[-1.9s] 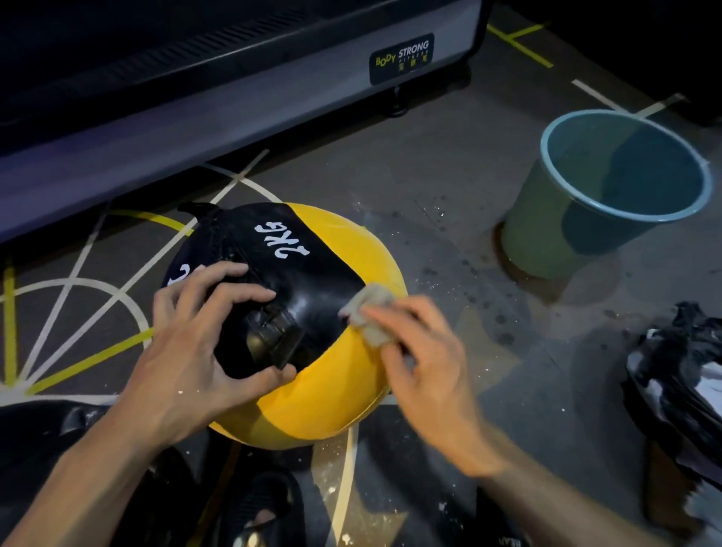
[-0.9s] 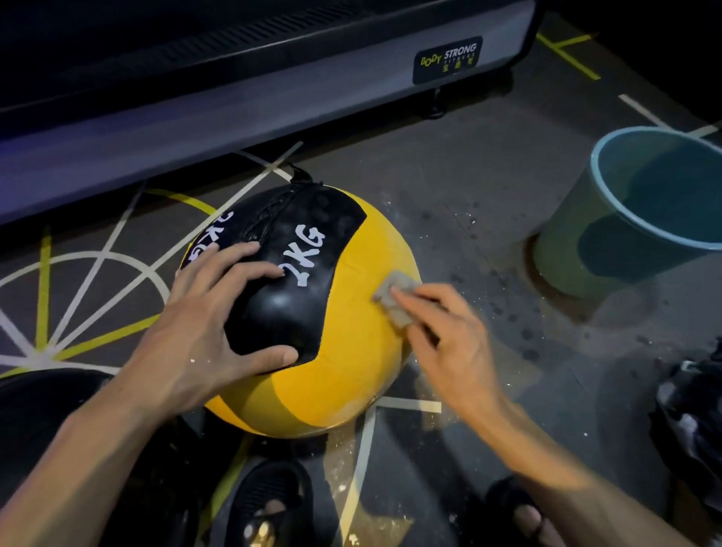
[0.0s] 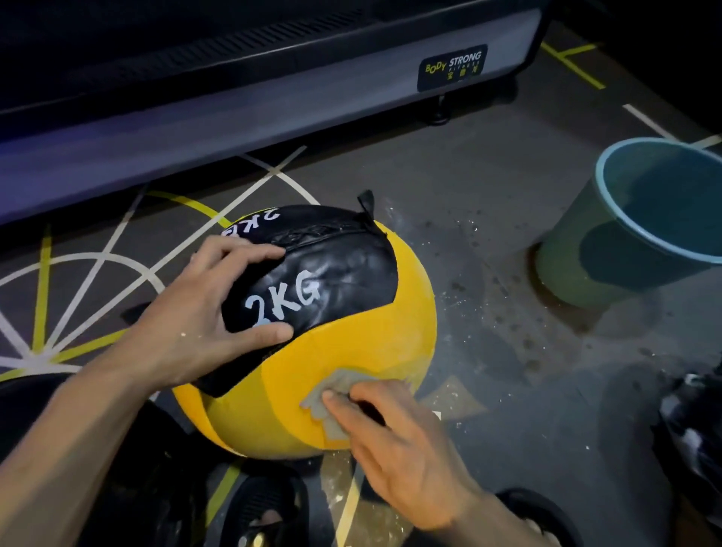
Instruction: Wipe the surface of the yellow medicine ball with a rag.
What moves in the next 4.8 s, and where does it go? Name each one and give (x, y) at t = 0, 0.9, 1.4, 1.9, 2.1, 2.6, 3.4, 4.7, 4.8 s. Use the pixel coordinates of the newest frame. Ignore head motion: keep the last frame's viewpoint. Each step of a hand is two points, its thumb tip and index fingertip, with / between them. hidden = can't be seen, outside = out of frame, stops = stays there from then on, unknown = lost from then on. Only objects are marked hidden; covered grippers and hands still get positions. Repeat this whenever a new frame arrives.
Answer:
yellow and black medicine ball: (302, 332) (303, 331) (315, 342) (315, 345) (313, 351) (298, 349) (310, 357) (317, 362) (318, 363)
small gray rag: (335, 400) (435, 303) (382, 365) (389, 337) (470, 308) (392, 302) (247, 361) (281, 365) (282, 366)
left hand: (288, 334)/(283, 253) (284, 331)/(287, 266) (322, 297)/(312, 236) (313, 290)/(307, 235) (279, 273)/(283, 222) (197, 257)/(212, 237) (123, 253)/(210, 256) (268, 353)/(263, 365) (267, 352)/(266, 364)
right hand: (350, 416)/(334, 384) (430, 318)/(428, 288) (397, 386)/(380, 347) (405, 356)/(386, 332) (489, 309)/(488, 283) (400, 297)/(393, 268) (282, 391)/(250, 373) (286, 384)/(278, 348) (290, 382)/(279, 349)

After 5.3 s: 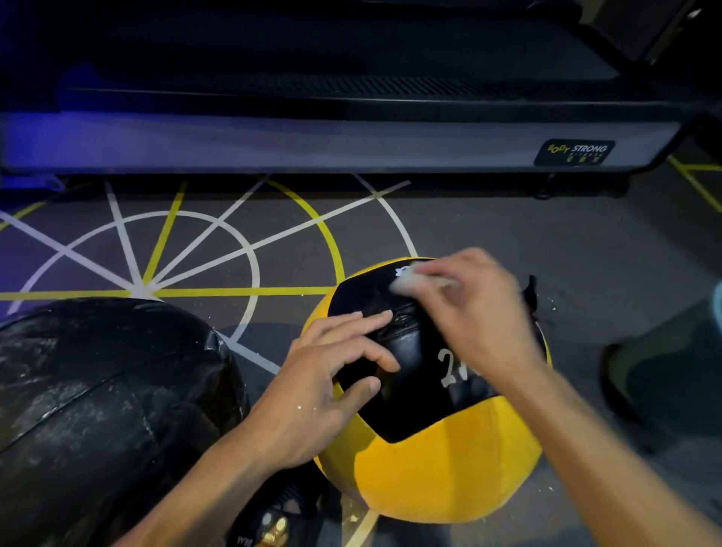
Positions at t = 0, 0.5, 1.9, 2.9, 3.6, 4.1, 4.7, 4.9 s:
yellow and black medicine ball: (426, 389) (426, 396) (424, 397) (425, 390) (428, 390) (450, 418) (450, 422) (449, 416)
small gray rag: (414, 282) (365, 295) (305, 393) (505, 336) (521, 387) (529, 481) (539, 402) (526, 442)
left hand: (379, 380)/(398, 366) (373, 387)/(388, 384) (287, 310)/(332, 307) (361, 310)/(358, 297) (492, 332)/(470, 292) (516, 386)/(512, 344) (532, 380)/(538, 370) (526, 376)/(541, 373)
right hand: (408, 282)/(408, 274) (367, 296)/(367, 296) (322, 433)/(311, 417) (509, 352)/(512, 341) (537, 409)/(538, 389) (516, 497)/(524, 476) (548, 420)/(549, 402) (531, 469)/(526, 445)

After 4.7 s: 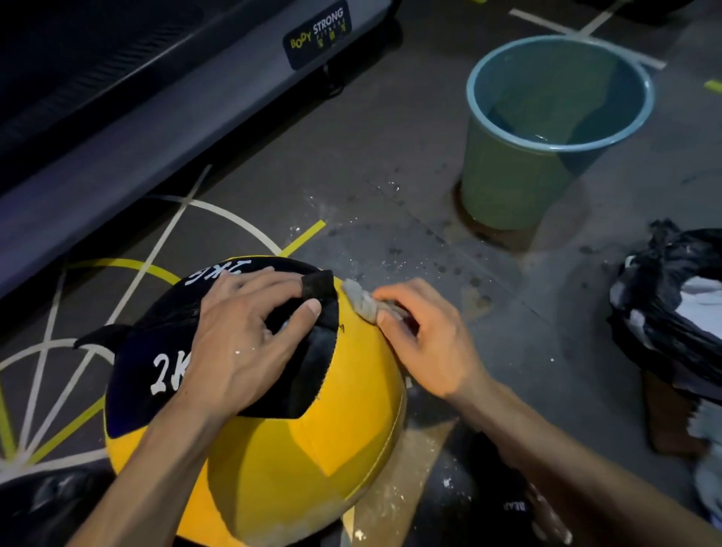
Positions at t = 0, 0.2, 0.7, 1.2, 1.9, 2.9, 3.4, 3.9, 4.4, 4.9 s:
yellow and black medicine ball: (256, 404) (248, 401) (254, 396) (306, 355) (263, 403) (155, 422) (144, 419) (149, 419) (166, 412) (184, 401)
small gray rag: (368, 302) (349, 357) (374, 308) (424, 288) (286, 278) (183, 390) (188, 349) (294, 264) (329, 284) (323, 281)
left hand: (316, 303)/(320, 288) (309, 303)/(320, 290) (315, 303)/(325, 295) (249, 259)/(265, 256) (217, 371)/(202, 327) (117, 353)/(127, 288) (120, 361)/(125, 289) (137, 354)/(138, 297) (133, 355)/(131, 295) (157, 324)/(126, 280)
right hand: (382, 312)/(376, 295) (363, 376)/(350, 360) (382, 318)/(375, 309) (434, 303)/(428, 287) (313, 285)/(302, 269) (201, 416)/(191, 398) (209, 371)/(189, 353) (269, 323)/(252, 323) (322, 277)/(325, 288) (327, 296)/(321, 262)

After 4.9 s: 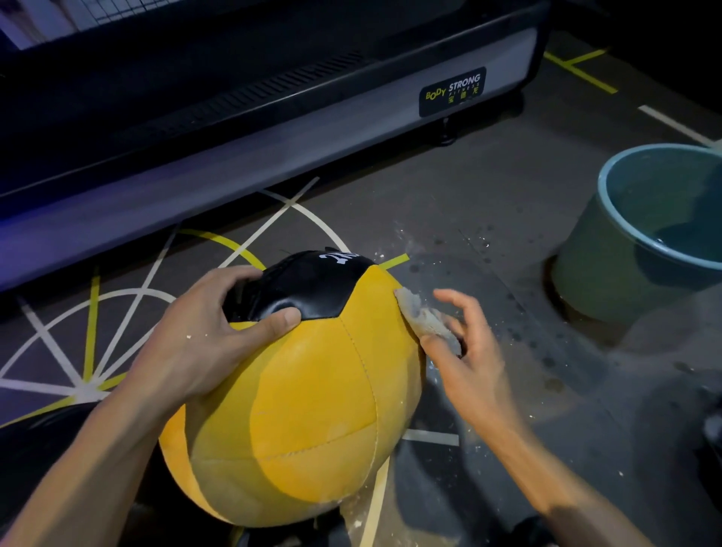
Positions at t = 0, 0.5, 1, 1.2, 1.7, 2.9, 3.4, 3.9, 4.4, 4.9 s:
yellow and black medicine ball: (293, 390) (317, 393) (401, 373) (399, 368) (395, 362) (372, 383) (376, 381) stops
small gray rag: (425, 319) (449, 330) (534, 322) (523, 315) (485, 296) (405, 316) (533, 277) (490, 314) (485, 341) (447, 298)
left hand: (296, 316)/(273, 270) (278, 282)/(294, 271) (303, 289)/(320, 291) (326, 289)/(331, 253) (355, 305)/(352, 255) (306, 352)/(306, 305) (305, 354)/(307, 298) (307, 354)/(309, 296) (308, 355)/(311, 295) (318, 346)/(316, 290)
right hand: (425, 335)/(429, 302) (452, 339)/(441, 315) (536, 344)/(536, 302) (528, 336)/(537, 288) (488, 328)/(487, 286) (433, 319)/(412, 283) (529, 263)/(529, 252) (463, 340)/(476, 283) (492, 368)/(461, 342) (430, 346)/(452, 343)

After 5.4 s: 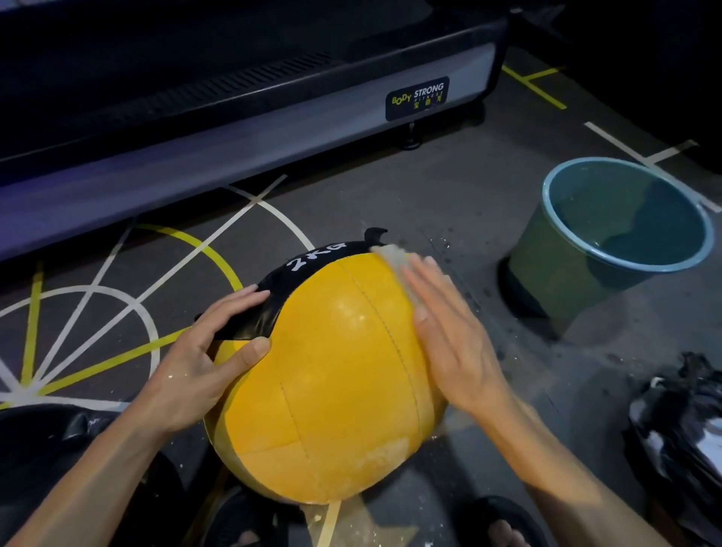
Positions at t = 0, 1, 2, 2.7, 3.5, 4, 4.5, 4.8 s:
yellow and black medicine ball: (328, 373) (322, 367) (328, 372) (333, 355) (351, 339) (367, 330) (385, 321) (383, 320)
small gray rag: (396, 263) (422, 263) (491, 275) (455, 301) (415, 282) (423, 285) (377, 361) (390, 329)
left hand: (262, 349)/(267, 292) (248, 335)/(249, 296) (245, 355)/(246, 296) (276, 311)/(277, 269) (311, 276)/(299, 245) (327, 255)/(324, 235) (344, 266)/(339, 229) (342, 265)/(337, 228)
right hand: (422, 304)/(412, 263) (434, 274)/(415, 246) (501, 275)/(515, 274) (460, 328)/(466, 287) (432, 308)/(417, 272) (440, 310)/(429, 275) (401, 381)/(366, 353) (404, 362)/(376, 327)

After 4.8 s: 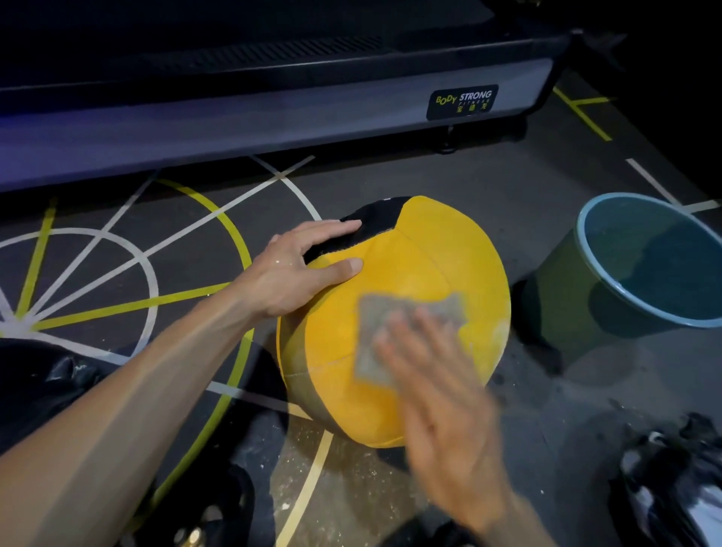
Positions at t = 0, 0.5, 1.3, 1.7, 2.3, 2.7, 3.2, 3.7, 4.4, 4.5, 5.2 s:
yellow and black medicine ball: (394, 321) (348, 327) (343, 321) (329, 325) (290, 333) (285, 336) (293, 349) (293, 358) (295, 373) (301, 379) (304, 390)
small gray rag: (400, 333) (409, 311) (331, 382) (338, 339) (318, 342) (330, 352) (312, 347) (335, 347) (369, 291) (428, 285) (377, 299)
left hand: (363, 257)/(363, 218) (266, 284)/(278, 234) (298, 299)/(302, 238) (271, 311)/(278, 250) (217, 293)/(230, 225) (275, 289)/(292, 219) (281, 324)/(309, 250) (260, 348)/(289, 266) (277, 385)/(305, 309) (281, 396)/(311, 317) (291, 415)/(326, 346)
right hand: (408, 369)/(386, 327) (408, 354)/(414, 304) (345, 411)/(320, 367) (343, 370)/(324, 323) (315, 381)/(305, 329) (346, 383)/(327, 340) (322, 380)/(303, 335) (344, 382)/(335, 334) (389, 326)/(371, 286) (439, 297)/(422, 268) (397, 308)/(374, 291)

